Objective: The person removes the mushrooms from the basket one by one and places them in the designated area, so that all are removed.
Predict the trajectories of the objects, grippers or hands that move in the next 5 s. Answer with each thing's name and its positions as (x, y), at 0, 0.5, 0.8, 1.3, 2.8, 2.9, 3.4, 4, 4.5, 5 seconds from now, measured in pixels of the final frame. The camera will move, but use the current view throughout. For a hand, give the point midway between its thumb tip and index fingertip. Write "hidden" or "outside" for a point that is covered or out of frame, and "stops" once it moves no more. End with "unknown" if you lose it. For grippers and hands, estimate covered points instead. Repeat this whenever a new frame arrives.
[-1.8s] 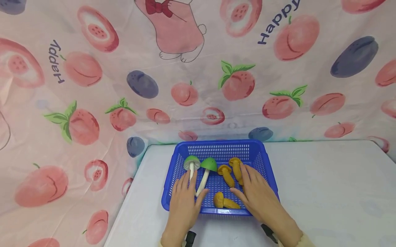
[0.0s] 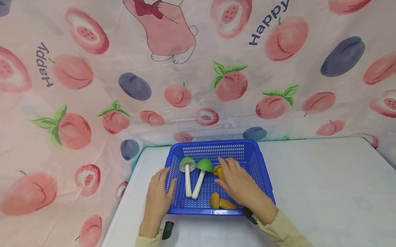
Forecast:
right hand: (218, 169) (212, 167) (209, 166) (205, 166) (207, 160) (207, 160) (207, 162) (209, 163) (209, 177) (207, 174)

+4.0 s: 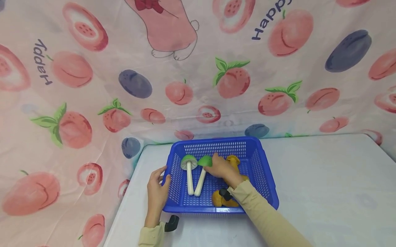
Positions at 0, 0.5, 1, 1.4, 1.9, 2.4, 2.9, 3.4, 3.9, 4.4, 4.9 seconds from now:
green-capped toy mushroom with white stem: (202, 175) (202, 175) (206, 174) (208, 173) (208, 172) (208, 172) (208, 172) (209, 169) (214, 166) (222, 164) (226, 162)
right hand: (211, 161) (211, 175) (209, 172) (209, 172) (209, 174) (210, 173) (210, 172) (211, 169) (215, 166) (222, 164) (226, 161)

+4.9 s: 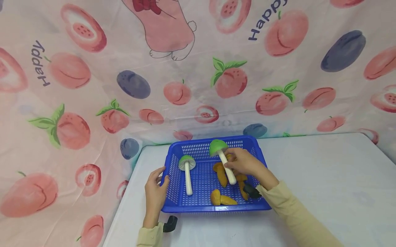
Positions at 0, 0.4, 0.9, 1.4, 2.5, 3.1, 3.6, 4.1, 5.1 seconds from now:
green-capped toy mushroom with white stem: (225, 161) (230, 160) (235, 159) (242, 158) (259, 156) (268, 154) (273, 154) (276, 155) (280, 159)
right hand: (224, 161) (230, 159) (235, 159) (242, 158) (259, 156) (268, 154) (274, 155) (277, 157) (283, 159)

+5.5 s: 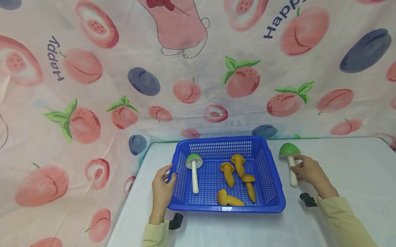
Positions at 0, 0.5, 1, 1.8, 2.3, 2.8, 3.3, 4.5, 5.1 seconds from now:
right hand: (295, 163) (295, 163) (294, 162) (294, 161) (292, 159) (284, 155) (277, 149) (257, 146) (248, 149)

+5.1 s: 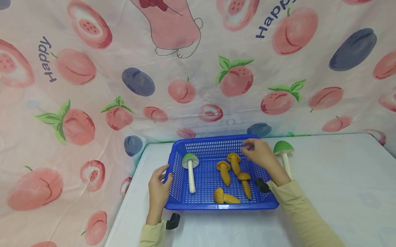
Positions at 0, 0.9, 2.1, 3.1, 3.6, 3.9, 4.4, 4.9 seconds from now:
right hand: (243, 147) (229, 155) (215, 161) (203, 164) (200, 167) (198, 167) (194, 168) (194, 170)

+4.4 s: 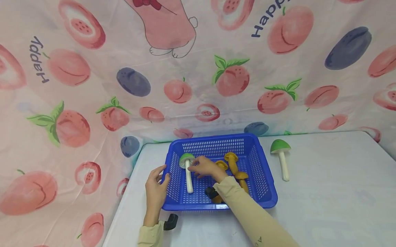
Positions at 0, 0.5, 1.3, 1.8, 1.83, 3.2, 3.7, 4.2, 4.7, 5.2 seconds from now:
green-capped toy mushroom with white stem: (188, 172) (188, 172) (189, 172) (189, 172) (189, 172) (192, 165) (196, 163) (202, 161) (209, 160) (219, 163)
right hand: (191, 168) (191, 170) (190, 172) (190, 172) (190, 172) (193, 164) (197, 162) (203, 160) (211, 159) (220, 161)

